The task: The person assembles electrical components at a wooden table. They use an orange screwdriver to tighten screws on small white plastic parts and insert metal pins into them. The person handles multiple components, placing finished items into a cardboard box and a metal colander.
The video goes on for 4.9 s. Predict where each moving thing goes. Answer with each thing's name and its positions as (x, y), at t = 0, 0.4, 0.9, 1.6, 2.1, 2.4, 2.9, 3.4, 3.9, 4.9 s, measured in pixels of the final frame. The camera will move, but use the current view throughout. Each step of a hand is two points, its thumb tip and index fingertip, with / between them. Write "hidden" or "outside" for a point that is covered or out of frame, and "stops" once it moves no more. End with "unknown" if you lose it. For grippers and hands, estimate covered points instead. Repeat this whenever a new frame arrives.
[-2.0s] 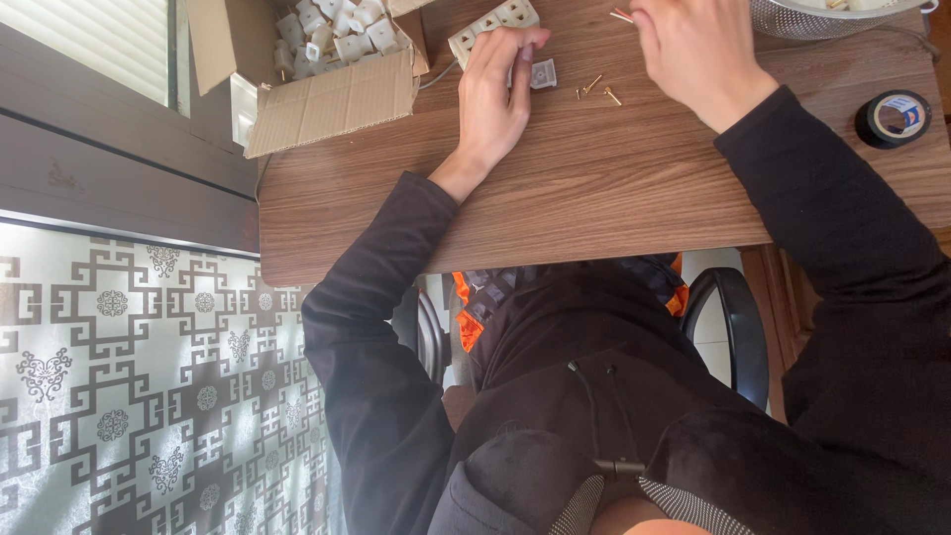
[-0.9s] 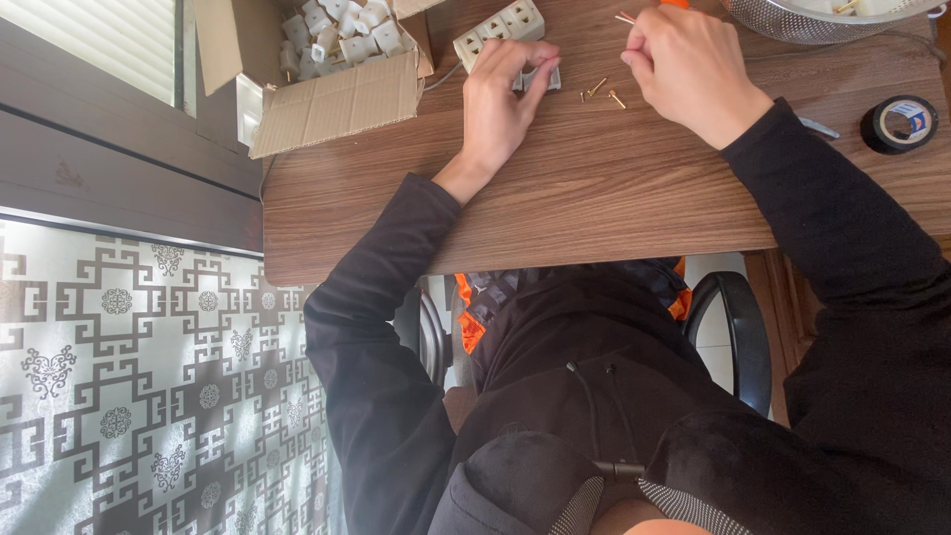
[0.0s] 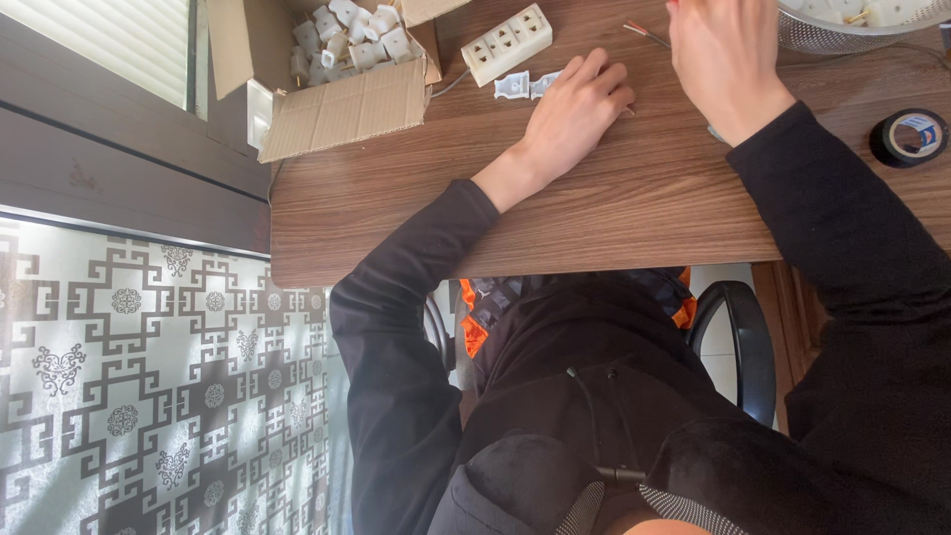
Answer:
orange screwdriver: (660, 4) outside (596, 56) (597, 60) (593, 63) (599, 63) (614, 53) (618, 57) (618, 86) (624, 103)
brass plug pin: (627, 108) (565, 44) (518, 31) (523, 33) (528, 37) (530, 38) (532, 41) (534, 40) (575, 75) (575, 79)
left hand: (621, 97)/(613, 105) (562, 56)/(568, 45) (519, 43)/(531, 30) (522, 48)/(527, 30) (526, 47)/(529, 34) (527, 50)/(530, 36) (534, 55)/(536, 41) (534, 55)/(537, 42) (574, 85)/(581, 68) (575, 85)/(582, 80)

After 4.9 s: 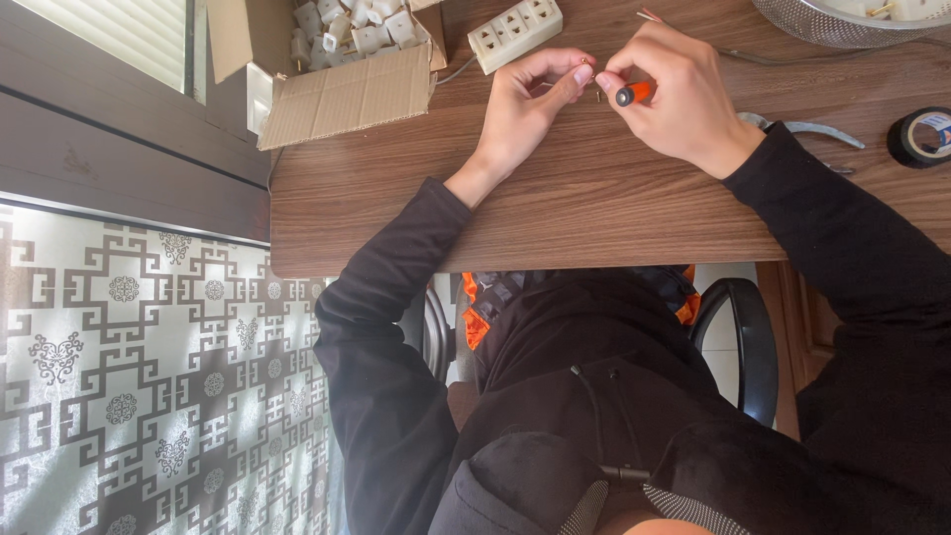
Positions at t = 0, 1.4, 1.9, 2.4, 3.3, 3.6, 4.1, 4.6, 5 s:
orange screwdriver: (637, 92) (644, 103) (642, 94) (643, 93) (635, 89) (626, 107) (633, 104) (667, 42) (641, 50)
brass plug pin: (588, 65) (591, 75) (589, 71) (591, 83) (578, 107) stops
brass plug pin: (613, 88) (613, 88) (613, 88) (613, 88) (591, 92) (584, 94) (581, 77) (532, 21) (540, 22)
left hand: (587, 71)/(595, 67) (587, 75)/(595, 83) (588, 75)/(598, 69) (584, 74)/(596, 65) (571, 74)/(586, 63) (585, 72)/(605, 75) (578, 73)/(582, 48) (534, 34)/(535, 17) (539, 39)/(543, 16)
right hand: (602, 72)/(616, 80) (616, 64)/(603, 76) (595, 79)/(604, 70) (617, 62)/(606, 71) (636, 78)/(624, 81) (601, 77)/(601, 84) (600, 73)/(593, 72) (647, 27)/(648, 40) (616, 52)/(637, 44)

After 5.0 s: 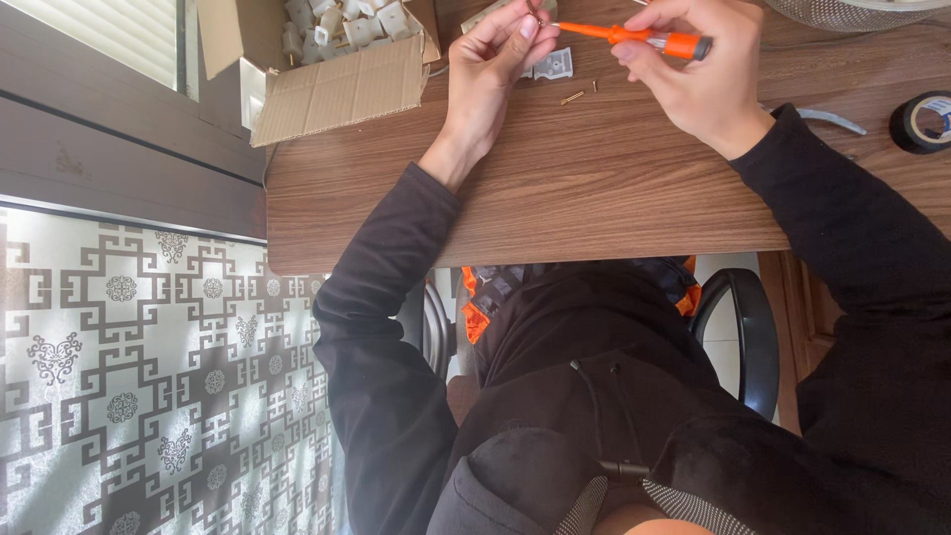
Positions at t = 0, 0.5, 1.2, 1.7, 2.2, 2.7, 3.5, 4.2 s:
orange screwdriver: (636, 37) (633, 36) (626, 26) (624, 23) (628, 22) (633, 41) (641, 73) (639, 66)
brass plug pin: (532, 10) (531, 10) (534, 13) (531, 11) (534, 11) (548, 22) (582, 52) (583, 56)
left hand: (532, 28)/(536, 4) (532, 29)/(535, 5) (533, 26)/(535, 6) (530, 21)/(533, 6) (532, 22)/(535, 5) (548, 36)/(553, 17) (583, 64)/(588, 55) (582, 64)/(588, 56)
right hand: (610, 40)/(632, 31) (603, 47)/(619, 29) (622, 27)/(630, 19) (629, 19)/(628, 17) (641, 17)/(650, 11) unknown

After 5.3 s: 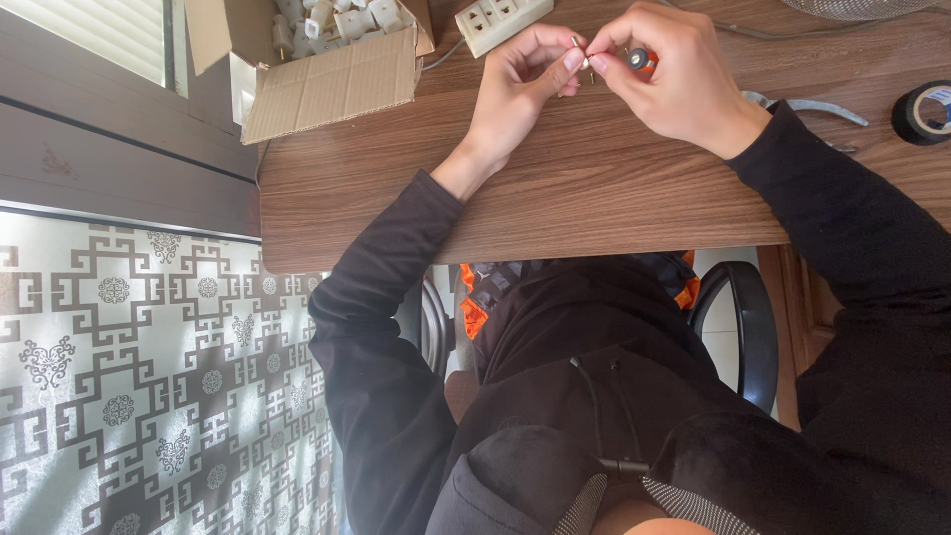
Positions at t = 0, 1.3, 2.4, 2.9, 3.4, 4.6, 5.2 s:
orange screwdriver: (642, 61) (644, 69) hidden hidden (670, 31) (644, 45) (645, 47)
brass plug pin: (578, 48) (576, 51) (604, 96) stops
thin cable with stripped wire ends: hidden hidden hidden hidden (601, 12) (593, 54) (592, 47)
tiny terminal screw: (587, 62) (591, 57) (615, 73) (615, 73) (615, 73) hidden hidden
left hand: (581, 57)/(585, 48) (578, 58)/(588, 52) (601, 85)/(594, 77) (578, 62)/(582, 54) (572, 43)/(568, 29) (575, 64)/(575, 59) (570, 48)/(574, 50)

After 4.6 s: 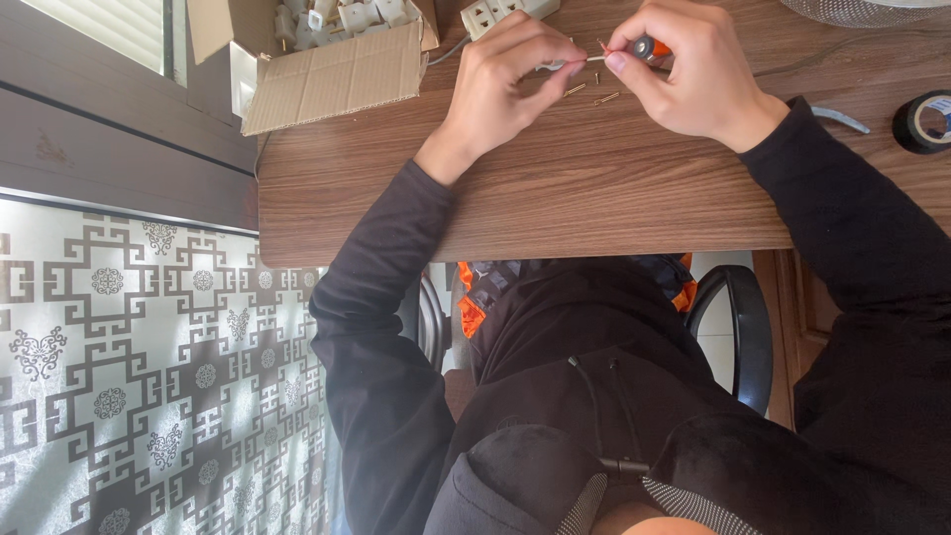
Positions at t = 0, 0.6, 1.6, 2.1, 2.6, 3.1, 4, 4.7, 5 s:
orange screwdriver: (651, 48) (652, 50) (650, 52) (646, 61) (639, 76) stops
thin cable with stripped wire ends: (600, 55) (599, 48) (596, 56) (596, 74) (593, 87) stops
left hand: (582, 64)/(582, 60) (578, 48)/(582, 51) (582, 57)/(583, 60) (589, 68)/(594, 42) (586, 79)/(590, 80) (586, 78)/(580, 81) (581, 76)/(567, 83) (586, 85)/(582, 86) (581, 78)/(572, 81)
right hand: (607, 52)/(617, 57) (608, 48)/(617, 53) (601, 53)/(610, 58) (601, 65)/(608, 76) (595, 83)/(600, 91) stops

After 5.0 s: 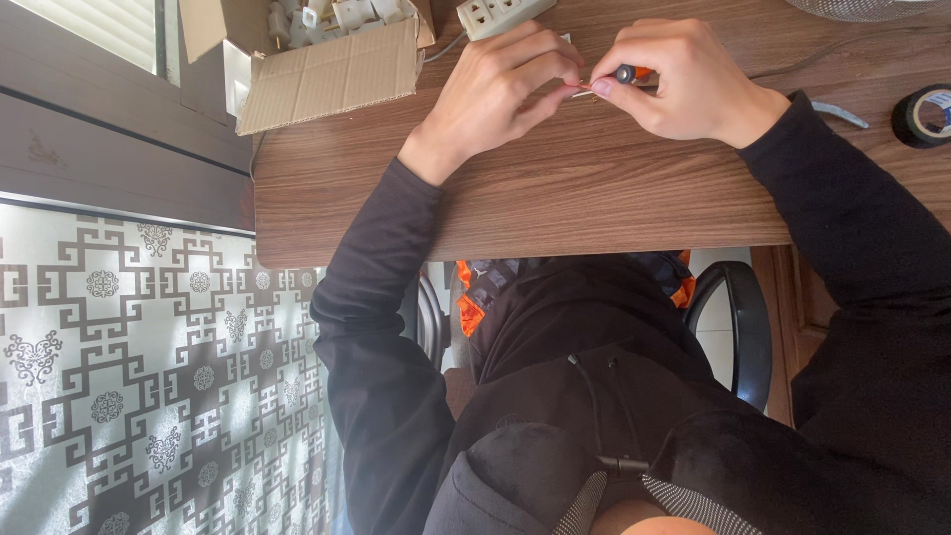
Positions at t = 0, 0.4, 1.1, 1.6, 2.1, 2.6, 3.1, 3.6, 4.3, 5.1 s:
orange screwdriver: (633, 74) (633, 70) (633, 68) (632, 66) (632, 65) (631, 64) (631, 65) (631, 64) (629, 64) (642, 54)
thin cable with stripped wire ends: (585, 89) (583, 82) (581, 78) (582, 76) (582, 73) (581, 72) (580, 74) (581, 72) (579, 70) (593, 56)
left hand: (578, 77)/(569, 80) (572, 84)/(565, 81) (571, 80)/(566, 78) (569, 79)/(569, 77) (566, 72)/(565, 71) (565, 69)/(564, 70) (566, 70)/(562, 69) (565, 68)/(562, 67) (565, 67)/(563, 66) (560, 52)/(579, 19)
right hand: (592, 83)/(597, 88) (594, 81)/(596, 82) (599, 72)/(597, 78) (600, 70)/(600, 78) (602, 67)/(602, 74) (603, 67)/(602, 73) (601, 71)/(600, 73) (601, 66)/(599, 69) (600, 67)/(601, 71) (599, 60)/(608, 63)

